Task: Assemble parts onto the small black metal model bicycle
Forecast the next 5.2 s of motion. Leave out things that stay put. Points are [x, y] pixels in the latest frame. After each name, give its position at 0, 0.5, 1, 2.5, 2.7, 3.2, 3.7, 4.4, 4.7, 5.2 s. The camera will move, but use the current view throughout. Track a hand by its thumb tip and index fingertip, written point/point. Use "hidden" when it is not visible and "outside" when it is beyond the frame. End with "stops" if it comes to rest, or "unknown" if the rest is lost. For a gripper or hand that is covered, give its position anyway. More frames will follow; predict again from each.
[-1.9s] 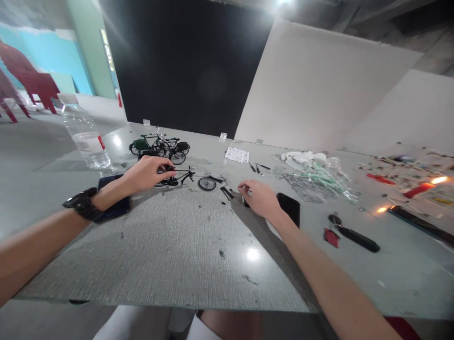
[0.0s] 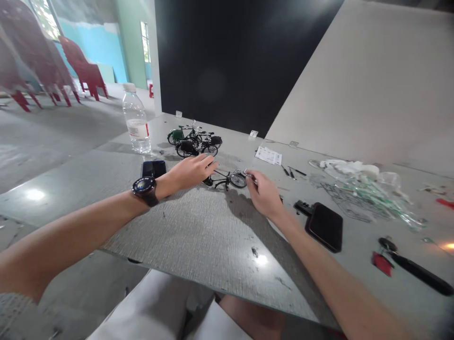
black model bicycle frame: [218, 179] [218, 180] [211, 174] [221, 173] [221, 174] [217, 170] [208, 166] [217, 175] [217, 177] [206, 167]
small silver model handlebar: [250, 177] [249, 180] [242, 183] [248, 183] [247, 184] [249, 181] [252, 181] [242, 187] [241, 186] [245, 184]
left hand: [208, 170]/[218, 164] [215, 175]/[219, 164] [211, 168]/[211, 168] [218, 190]/[210, 168] [219, 189]/[213, 170] [215, 187]/[212, 166] [209, 178]/[209, 160] [221, 174]/[219, 170] [223, 175]/[221, 169] [211, 168]/[209, 157]
right hand: [247, 176]/[243, 174] [242, 178]/[241, 176] [234, 183]/[233, 180] [238, 181]/[239, 182] [237, 182]/[241, 185] [240, 179]/[242, 178] [244, 179]/[245, 179] [233, 184]/[232, 180] [228, 186]/[232, 186] [236, 182]/[236, 181]

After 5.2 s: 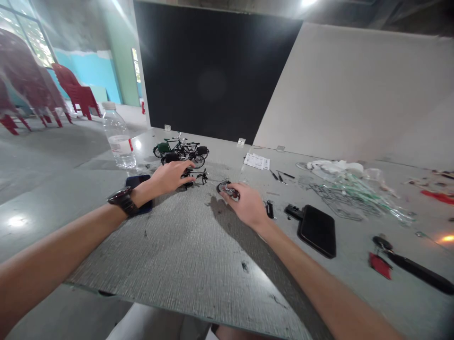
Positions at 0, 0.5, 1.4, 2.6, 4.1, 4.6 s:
small silver model handlebar: [231, 192] [245, 186] [227, 191] [212, 204] [218, 200] [220, 201]
left hand: [196, 178]/[194, 167] [199, 179]/[194, 164] [223, 201]/[224, 189] [214, 199]/[217, 200] [216, 199]/[218, 192] [218, 205]/[219, 196]
right hand: [221, 191]/[222, 190] [235, 183]/[237, 183] [226, 198]/[228, 187] [254, 202]/[259, 204] [229, 191]/[222, 183] [229, 187]/[233, 191]

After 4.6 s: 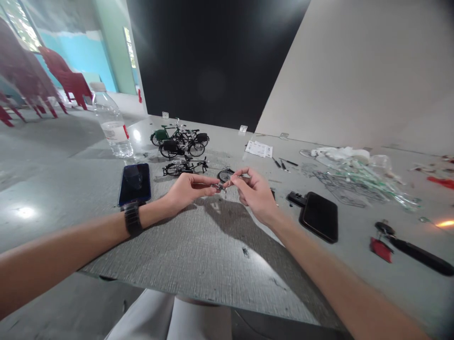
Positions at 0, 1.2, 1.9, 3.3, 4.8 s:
left hand: [219, 193]/[220, 183] [218, 191]/[218, 181] [217, 182]/[217, 181] [217, 184]/[217, 182] [217, 186]/[208, 205]
right hand: [231, 174]/[234, 178] [227, 178]/[229, 183] [223, 180]/[227, 186] unknown

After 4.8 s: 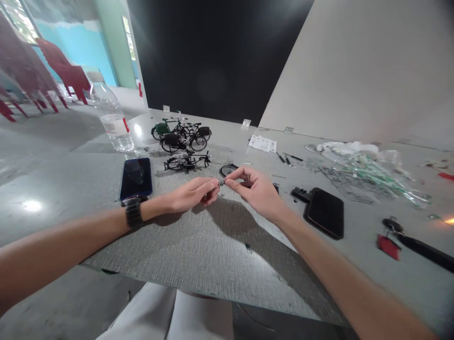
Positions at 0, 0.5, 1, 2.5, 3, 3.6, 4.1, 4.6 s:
right hand: [224, 180]/[228, 183] [226, 178]/[229, 183] [226, 177]/[228, 183] [253, 159]/[247, 168] [261, 168]/[252, 164] [272, 186]/[267, 187] [278, 187]/[271, 189] [271, 183]/[262, 185]

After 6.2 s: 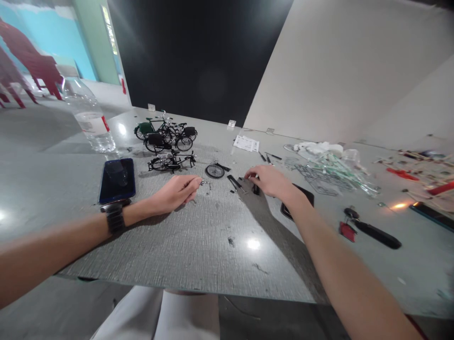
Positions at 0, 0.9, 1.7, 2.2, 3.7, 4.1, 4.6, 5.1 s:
small silver model handlebar: [205, 184] [206, 181] [205, 183] [206, 188] [207, 187] [207, 188] [205, 172] [207, 179]
small black screwdriver: [233, 183] hidden hidden [213, 187] [217, 176] [217, 178] [220, 179] [219, 175]
left hand: [202, 179]/[188, 197] [202, 180]/[190, 192] [203, 181]/[193, 195] [204, 187]/[194, 198] [204, 182]/[191, 197] [204, 184]/[191, 197] [200, 174]/[195, 191] [202, 182]/[195, 196]
right hand: [252, 177]/[246, 180] [216, 179]/[208, 179] [217, 183]/[208, 183] [213, 188]/[205, 187] [220, 177]/[208, 163] [221, 179]/[208, 171] [216, 183]/[210, 179] [213, 175]/[209, 173]

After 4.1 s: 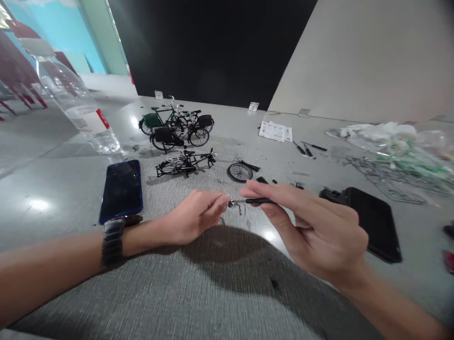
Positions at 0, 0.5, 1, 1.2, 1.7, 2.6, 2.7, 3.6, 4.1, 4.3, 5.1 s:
small silver model handlebar: [236, 206] [231, 182] [236, 193] [237, 197] [235, 195] [230, 190] [230, 191] [236, 205] [239, 208] stops
small black screwdriver: [257, 201] [261, 200] [254, 189] [252, 193] [260, 191] [264, 196] [264, 197] [282, 174] [299, 176] [290, 182] hidden
left hand: [231, 199]/[213, 219] [225, 186]/[218, 209] [229, 198]/[218, 216] [233, 202]/[228, 216] [239, 192]/[232, 210] [235, 197]/[228, 198] [235, 197]/[228, 197] [240, 214]/[236, 219] [237, 203]/[246, 212] stops
right hand: [265, 205]/[243, 192] [254, 207]/[246, 202] [248, 192]/[237, 184] [239, 195]/[235, 195] [243, 190]/[235, 187] [251, 195]/[237, 187] [251, 196]/[237, 188] [245, 193]/[272, 189] [248, 191]/[286, 194] [249, 188]/[283, 198] [252, 192]/[252, 201]

